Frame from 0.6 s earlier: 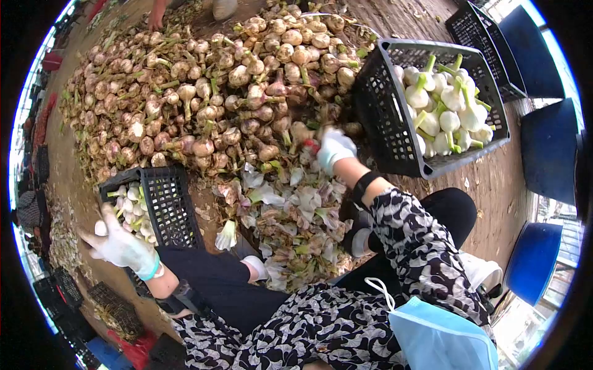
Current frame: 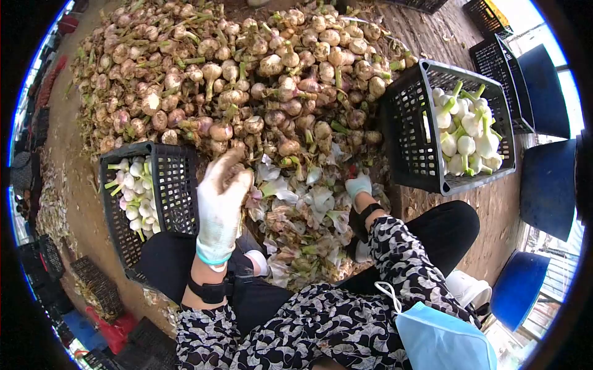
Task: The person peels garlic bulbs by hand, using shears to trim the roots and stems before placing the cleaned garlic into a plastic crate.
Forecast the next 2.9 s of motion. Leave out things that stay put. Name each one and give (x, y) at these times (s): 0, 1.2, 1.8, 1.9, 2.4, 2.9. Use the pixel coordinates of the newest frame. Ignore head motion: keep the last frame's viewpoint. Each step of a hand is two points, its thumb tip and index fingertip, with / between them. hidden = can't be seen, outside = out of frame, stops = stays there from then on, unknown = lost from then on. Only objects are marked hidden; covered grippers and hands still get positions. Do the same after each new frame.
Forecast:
red-handled shears: (352, 171) (364, 175) (349, 183) (352, 178) (364, 172) (371, 172)
large garlic bulb with green stem: hidden (307, 178) (302, 177) (306, 173) (303, 193) (314, 193)
left hand: (246, 174)/(241, 155) (327, 212)/(299, 151) (278, 162)/(309, 160) (311, 178)/(304, 156) (329, 217)/(309, 166) (320, 217)/(313, 168)
right hand: (348, 177)/(357, 172) (330, 187)/(328, 161) (325, 187)/(323, 170) (335, 181)/(334, 167) (361, 169)/(349, 162) (336, 185)/(337, 179)

